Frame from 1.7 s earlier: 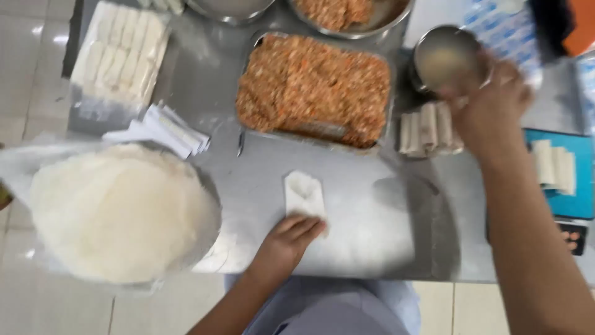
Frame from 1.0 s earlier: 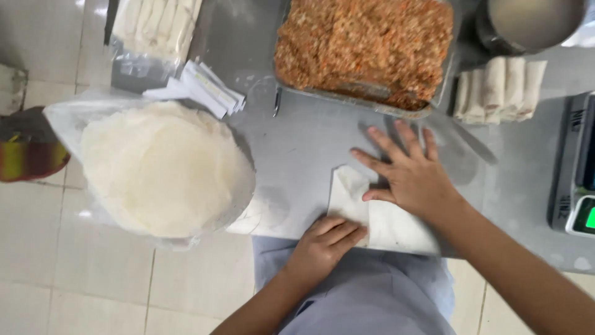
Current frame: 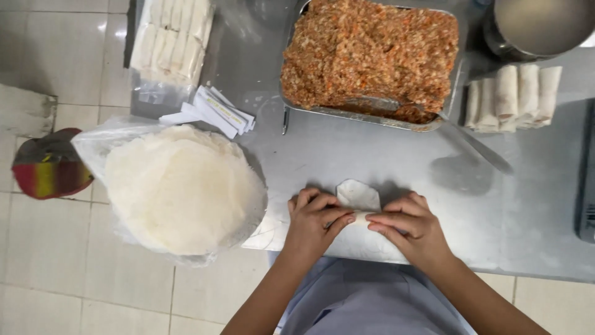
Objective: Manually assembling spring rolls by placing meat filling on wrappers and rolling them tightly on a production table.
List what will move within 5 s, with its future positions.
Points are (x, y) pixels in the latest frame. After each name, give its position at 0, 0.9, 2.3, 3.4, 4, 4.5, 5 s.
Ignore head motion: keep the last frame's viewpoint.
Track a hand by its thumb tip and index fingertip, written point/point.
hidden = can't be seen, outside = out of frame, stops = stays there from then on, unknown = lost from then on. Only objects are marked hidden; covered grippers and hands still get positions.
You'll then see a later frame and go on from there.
white spring roll: (359, 209) (360, 207) (384, 217) hidden hidden hidden hidden
small bunch of spring rolls: outside outside outside (550, 196) (519, 202) stops
round wrapper made into a spring roll: hidden hidden hidden hidden (279, 203) (329, 178) (378, 197)
left hand: (353, 217)/(351, 213) (352, 215)/(351, 212) (378, 229)/(377, 210) (271, 234)/(270, 227) (294, 248)/(300, 247) (350, 151)/(350, 129) (375, 204)/(383, 204)
right hand: (369, 228)/(368, 218) (394, 110)/(389, 100) (386, 235)/(382, 206) (523, 207)/(542, 198) (382, 271)/(392, 226) (444, 245)/(434, 229) (462, 144)/(460, 130)

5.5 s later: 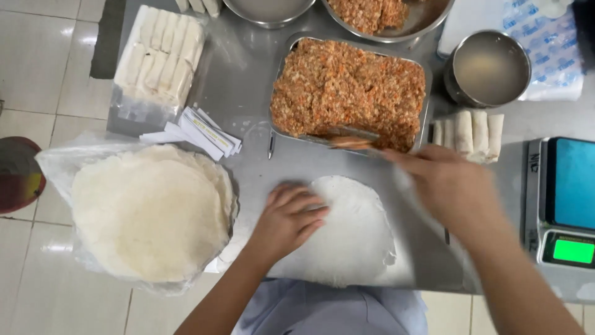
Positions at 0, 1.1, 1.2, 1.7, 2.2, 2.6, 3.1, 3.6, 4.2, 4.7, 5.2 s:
metal fork: (374, 149) (368, 234) (399, 207) (355, 233) (366, 200) (407, 157) stops
round wrapper made into a spring roll: (337, 230) (322, 200) (325, 199) (326, 200) (319, 220) (307, 208) (303, 216) (320, 214) (313, 210) (329, 237) (330, 244)
left hand: (318, 222)/(323, 213) (322, 245)/(317, 246) (321, 246)/(317, 247) (324, 247)/(319, 248) (320, 266)/(317, 268) (317, 224)/(315, 213) (286, 237)/(284, 234) (313, 240)/(328, 237) (329, 247)/(332, 230) (324, 268)/(338, 257) (330, 272)/(337, 266)
right hand: (415, 174)/(392, 154) (410, 255)/(384, 234) (449, 236)/(420, 211) (396, 246)/(374, 232) (419, 243)/(387, 208) (326, 227)/(321, 218) (306, 245)/(301, 241) (340, 243)/(336, 223) (368, 224)/(367, 194) (384, 254)/(375, 195) (336, 270)/(336, 222)

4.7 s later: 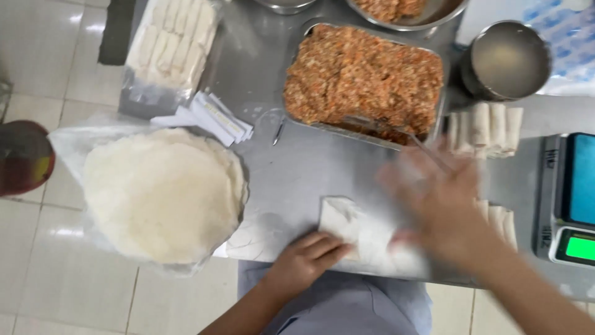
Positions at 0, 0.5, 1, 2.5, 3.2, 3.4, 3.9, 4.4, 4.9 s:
small bunch of spring rolls: (498, 223) (498, 223) (498, 223) (498, 223) (483, 184) stops
round wrapper made into a spring roll: (339, 223) (339, 232) (342, 225) (419, 262) (511, 191) stops
thin torn spring roll wrapper: hidden hidden hidden hidden hidden hidden hidden (296, 259) (327, 205)
few stuck-together round wrappers: hidden hidden hidden hidden hidden hidden (166, 189) (293, 257) (326, 205)
left hand: (333, 254)/(348, 244) (339, 258)/(346, 253) (337, 245)/(332, 232) (404, 268)/(403, 251) (451, 228)/(467, 193) (382, 251)/(400, 239) (233, 226)/(218, 219) (306, 316)/(305, 270) (371, 257)/(360, 239)
right hand: (394, 242)/(388, 182) (344, 257)/(345, 210) (344, 246)/(342, 232) (407, 272)/(406, 249) (516, 198)/(510, 190) (519, 227)/(544, 212) (384, 262)/(373, 257) (324, 281)/(325, 262) (391, 259)/(381, 234)

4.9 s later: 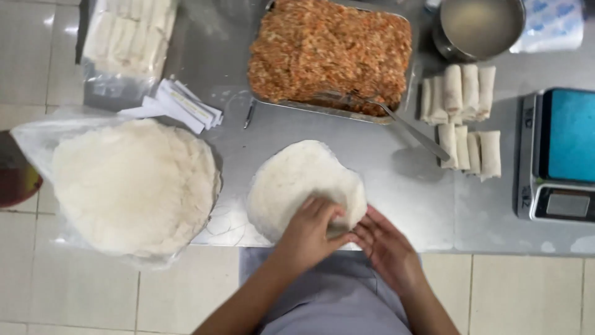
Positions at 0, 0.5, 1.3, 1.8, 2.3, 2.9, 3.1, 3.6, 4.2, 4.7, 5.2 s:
thin torn spring roll wrapper: (307, 186) (304, 192) (318, 205) (323, 196) (329, 193) (338, 199) (348, 198) (360, 213) (367, 211) (372, 212) (378, 204)
few stuck-together round wrappers: (305, 186) (304, 190) (309, 201) (316, 191) (325, 191) (334, 199) (345, 198) (357, 213) (364, 211) (370, 212) (375, 204)
left hand: (353, 233)/(340, 217) (331, 224)/(332, 222) (320, 205)/(319, 196) (332, 189)/(337, 165) (346, 180)/(346, 176) (356, 173)/(348, 166) (366, 185)/(347, 163) (364, 184)/(358, 187) (348, 166)/(347, 170) (394, 195)/(369, 190) (374, 182)/(359, 153)
right hand: (376, 234)/(365, 210) (350, 228)/(358, 204) (359, 213)/(351, 194) (356, 190)/(356, 175) (364, 187)/(360, 182) (372, 177)/(365, 171) (390, 175)/(375, 175) (391, 197)/(392, 186) (403, 188)/(392, 189) (396, 190)/(400, 194) (411, 186)/(399, 197)

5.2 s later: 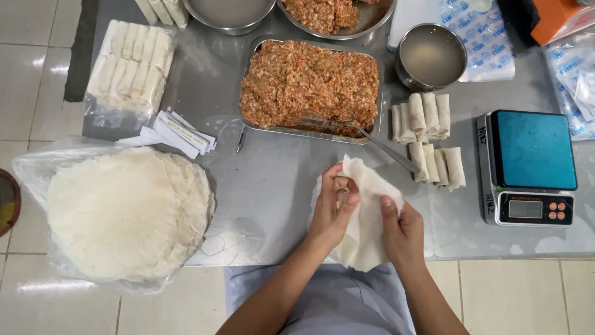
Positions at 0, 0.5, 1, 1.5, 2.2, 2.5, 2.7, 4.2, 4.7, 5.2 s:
thin torn spring roll wrapper: (363, 214) (374, 215) (374, 202) (378, 196) (326, 206) (340, 225) (338, 228) (335, 239) (336, 241) (343, 239)
few stuck-together round wrappers: (360, 214) (373, 214) (374, 200) (378, 194) (321, 204) (311, 223) (316, 225) (304, 229) (303, 238) (309, 241)
left hand: (358, 193)/(342, 168) (382, 229)/(380, 227) (338, 223)/(321, 221) (354, 230)/(340, 211) (335, 228)/(350, 216) (302, 211)/(315, 200) (334, 222)/(335, 202) (296, 234)/(314, 212) (316, 216)/(320, 202) (303, 218)/(312, 201)
right hand: (391, 197)/(381, 208) (413, 264)/(412, 280) (344, 230)/(347, 226) (354, 207)/(358, 205) (342, 229)/(359, 210) (369, 229)/(350, 205) (344, 219)/(350, 205) (336, 223)/(332, 203) (334, 209)/(327, 202) (342, 201)/(334, 198)

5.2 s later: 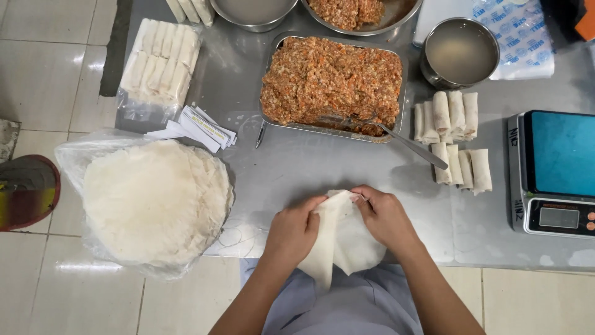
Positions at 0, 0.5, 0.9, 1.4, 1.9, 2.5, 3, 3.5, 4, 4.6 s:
metal fork: (391, 133) (391, 133) (391, 133) (391, 133) (398, 129) (389, 121) (391, 172) (374, 229) (402, 141) (405, 139)
thin torn spring roll wrapper: (356, 237) (351, 236) (372, 237) (337, 178) (339, 211) (331, 185) (324, 187) (330, 189) (327, 211) (327, 198)
few stuck-together round wrappers: (322, 237) (300, 239) (171, 244) (154, 205) stops
left hand: (316, 214)/(326, 198) (269, 222)/(271, 224) (109, 223)/(111, 241) (292, 221)/(289, 202) (312, 224)/(314, 219) (318, 182)/(320, 174) (320, 239)/(314, 230) (318, 235)/(317, 233) (315, 248)/(316, 243) (313, 237)/(314, 225)
right hand: (356, 199)/(349, 195) (372, 216)/(367, 213) (399, 195)/(395, 196) (411, 282)/(396, 276) (433, 154)/(409, 134) (428, 140)/(407, 129) (435, 197)/(408, 180) (407, 243)/(387, 232) (429, 172)/(416, 165) (328, 235)/(325, 230)

